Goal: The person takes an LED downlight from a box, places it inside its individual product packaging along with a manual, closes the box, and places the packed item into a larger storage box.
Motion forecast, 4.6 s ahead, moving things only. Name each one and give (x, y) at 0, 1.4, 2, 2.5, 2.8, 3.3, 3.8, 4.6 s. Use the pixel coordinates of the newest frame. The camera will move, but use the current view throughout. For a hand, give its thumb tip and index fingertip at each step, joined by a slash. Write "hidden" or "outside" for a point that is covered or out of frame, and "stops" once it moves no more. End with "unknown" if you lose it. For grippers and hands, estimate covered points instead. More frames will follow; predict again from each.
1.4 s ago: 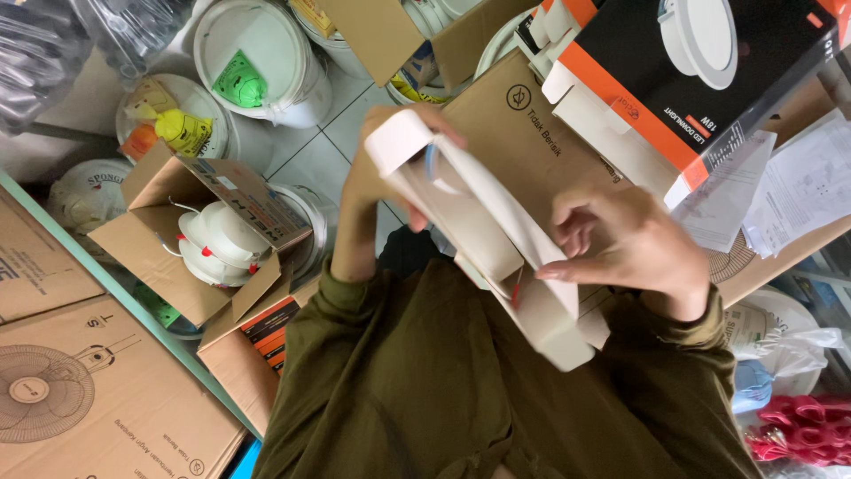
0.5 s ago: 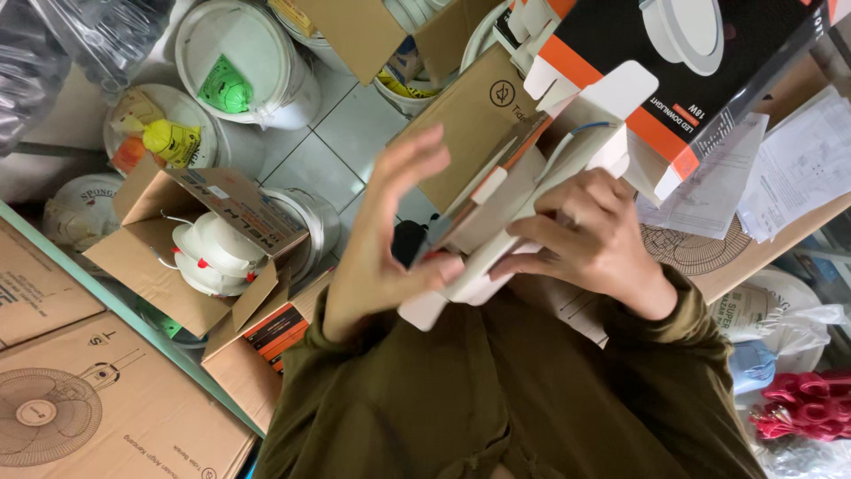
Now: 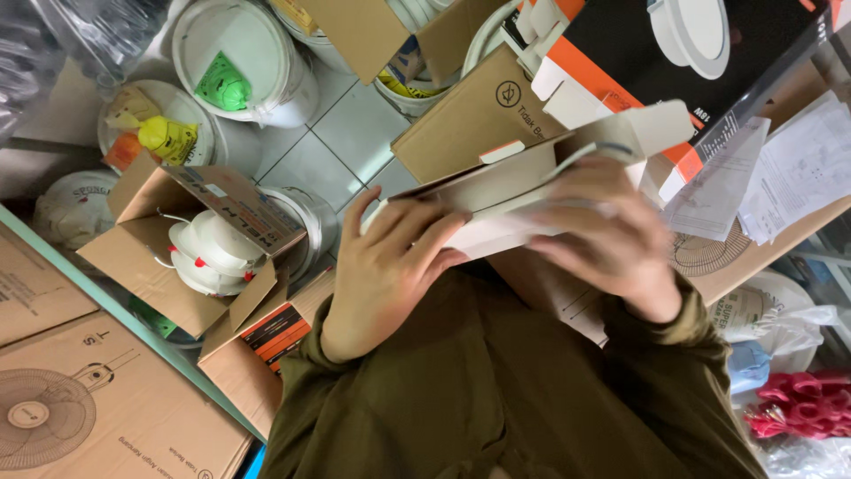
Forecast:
black and orange downlight box: (512, 200) (523, 227) (518, 238) (525, 229) (526, 230) (520, 232) (528, 235) (516, 215)
white round LED downlight: (505, 186) (520, 209) hidden hidden hidden (507, 201) (507, 202) (507, 212)
white paper manual: (718, 184) (793, 227) (531, 234) (533, 211) (525, 223) hidden hidden hidden
left hand: (462, 255)/(457, 215) (449, 272)/(471, 210) (468, 268)/(464, 222) (469, 271)/(469, 247) (470, 267)/(459, 244) (452, 262)/(385, 221) (407, 221)/(439, 180) (427, 234)/(438, 197)
right hand: (537, 238)/(557, 212) (838, 210)/outside (630, 203)/(630, 202) (599, 232)/(628, 185) (589, 202)/(590, 189) (659, 218)/(685, 151) (656, 210)/(610, 161) (608, 241)/(597, 213)

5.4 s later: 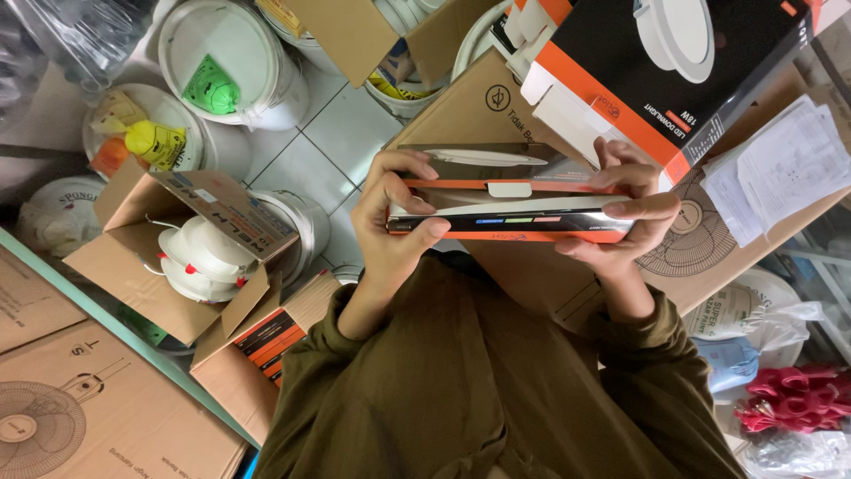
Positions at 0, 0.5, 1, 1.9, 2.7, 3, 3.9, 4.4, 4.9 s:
black and orange downlight box: (508, 200) (503, 194) (504, 186) (479, 190) (483, 191) (487, 188) (484, 189) (453, 225) (397, 283)
left hand: (451, 226)/(421, 215) (439, 174)/(409, 167) (432, 161)/(411, 158) (471, 210)/(438, 116) (481, 212)/(451, 118) (485, 211)/(455, 121) (484, 213)/(451, 121) (464, 253)/(396, 171) (410, 321)/(313, 268)
right hand: (560, 245)/(620, 206) (591, 189)/(606, 183) (595, 164)/(626, 156) (542, 247)/(525, 223) (516, 206)/(495, 205) (525, 188)/(504, 209) (520, 182)/(522, 211) (491, 203)/(495, 227) (443, 279)/(453, 275)

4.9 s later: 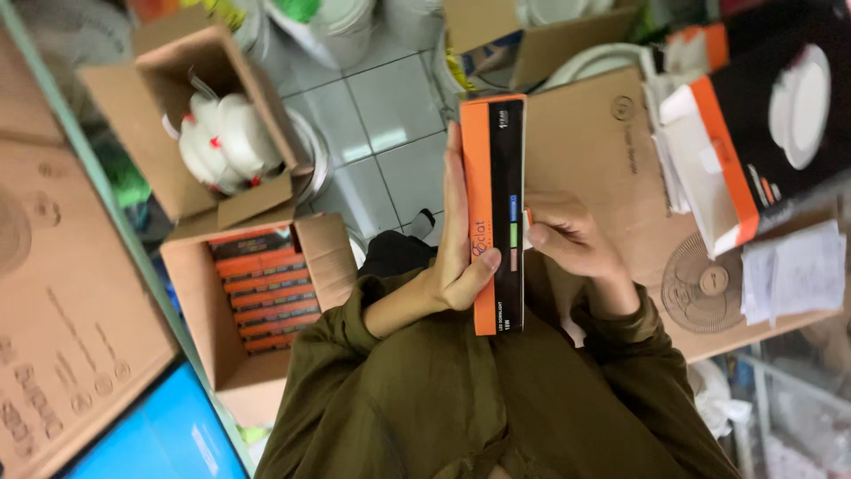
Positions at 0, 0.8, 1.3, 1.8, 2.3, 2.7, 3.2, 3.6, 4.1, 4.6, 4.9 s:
black and orange downlight box: (495, 213) (289, 281) (164, 384) (173, 360) (112, 330) (108, 319) (78, 352) (86, 360) (73, 371) (56, 378) (62, 382)
left hand: (497, 249)/(447, 151) (176, 390)/(48, 370) outside outside (47, 380)/(54, 390) (64, 357)/(43, 389) outside/(8, 400) outside outside (2, 419)/outside (4, 422)/outside
right hand: (533, 232)/(530, 238) (202, 353)/(231, 347) outside (99, 341)/(115, 340) (25, 336)/(29, 315) (34, 325)/(30, 302) (40, 379)/(17, 356) (65, 400)/(16, 382) (66, 409)/(8, 395) (79, 428)/(15, 400) (77, 425)/(23, 402)

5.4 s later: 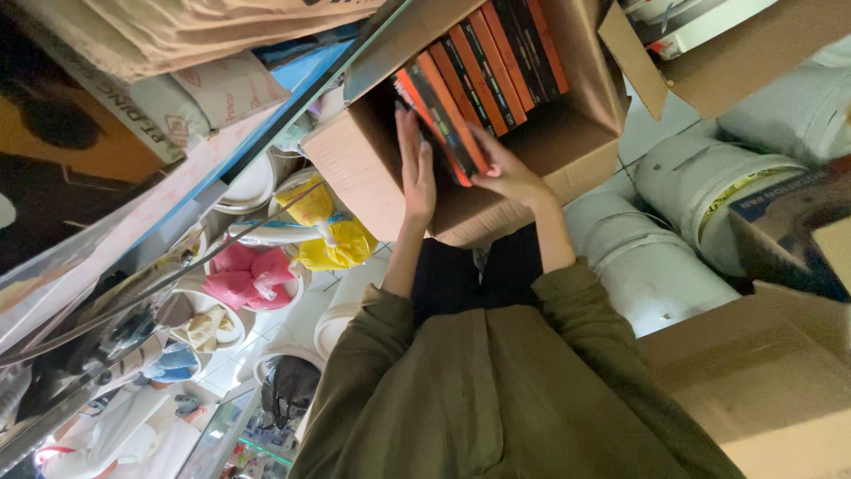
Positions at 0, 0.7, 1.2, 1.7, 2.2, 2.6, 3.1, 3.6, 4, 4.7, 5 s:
black and orange downlight box: (436, 126) (423, 107) (463, 231) (463, 231) (463, 231) hidden hidden hidden hidden hidden hidden
left hand: (426, 144)/(404, 114) (458, 137)/(414, 119) (574, 229)/(581, 201) outside outside outside outside outside outside outside outside
right hand: (468, 182)/(466, 126) (475, 118)/(490, 79) (587, 213)/(594, 186) outside outside outside outside outside outside outside outside

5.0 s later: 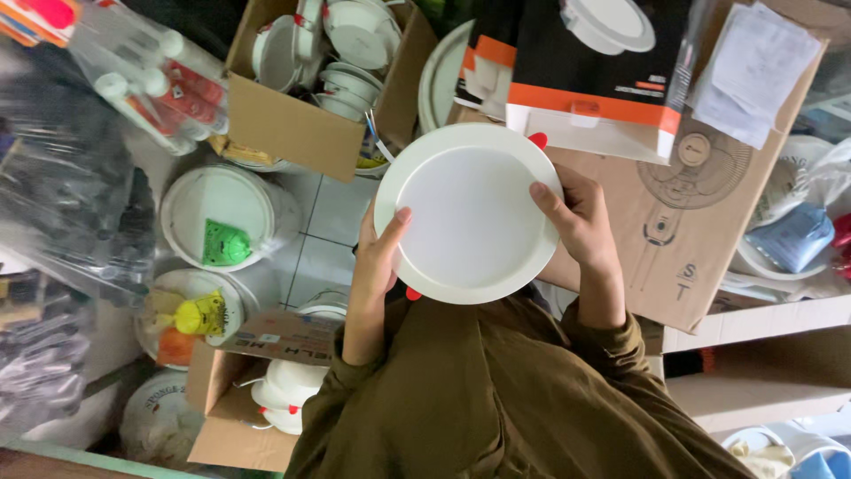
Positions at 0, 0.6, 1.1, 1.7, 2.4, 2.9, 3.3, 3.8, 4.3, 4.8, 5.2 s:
white round LED downlight: (468, 213) (668, 222) outside stops
black and orange downlight box: (601, 60) (601, 60) (601, 60) (620, 92) (594, 203) (603, 220) (617, 272) (658, 278) (700, 266) (715, 259) (703, 256)
left hand: (403, 210)/(405, 182) (541, 219)/(507, 189) (497, 151)/(471, 118) (569, 169)/(540, 129) (552, 246)/(527, 229) (571, 298)/(516, 246) (625, 350)/(556, 326) (643, 355)/(615, 360) (699, 371)/(664, 330) (708, 397)/(690, 321) (658, 358)/(664, 347)
right hand: (535, 186)/(527, 179) (621, 207)/(625, 198) (725, 144)/(715, 111) (718, 143)/(746, 77) (659, 238)/(651, 217) (667, 237)/(666, 227) (686, 272)/(698, 190) (749, 273)/(814, 220) (840, 277)/outside (818, 276)/outside outside

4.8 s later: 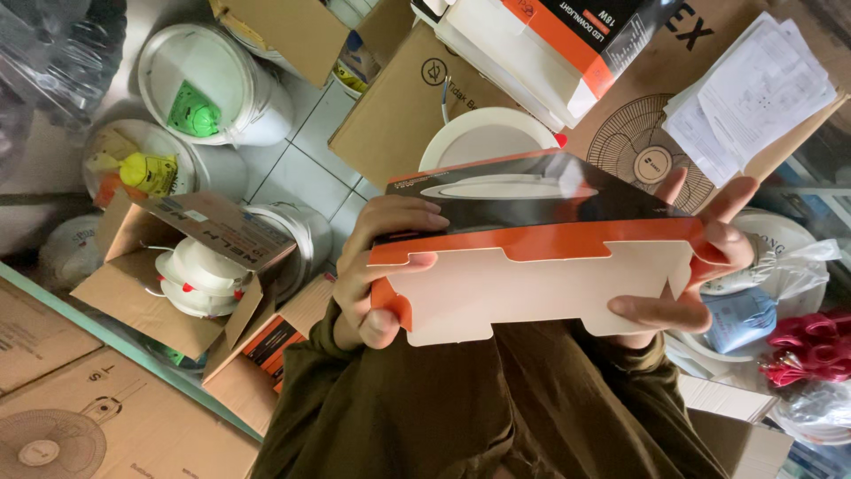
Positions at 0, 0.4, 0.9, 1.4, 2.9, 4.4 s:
black and orange downlight box: (532, 239) (524, 235) (521, 230) (515, 220) (519, 204) (500, 191)
left hand: (388, 316)/(423, 251) (397, 286)/(405, 276) (404, 299)/(427, 277) (427, 275)/(419, 269) (416, 280)/(366, 246) (422, 250)/(366, 233)
right hand: (593, 273)/(621, 303) (683, 329)/(634, 287) (681, 253)/(674, 277) (630, 292)/(686, 256) (619, 257)/(625, 192) (620, 234)/(640, 221)

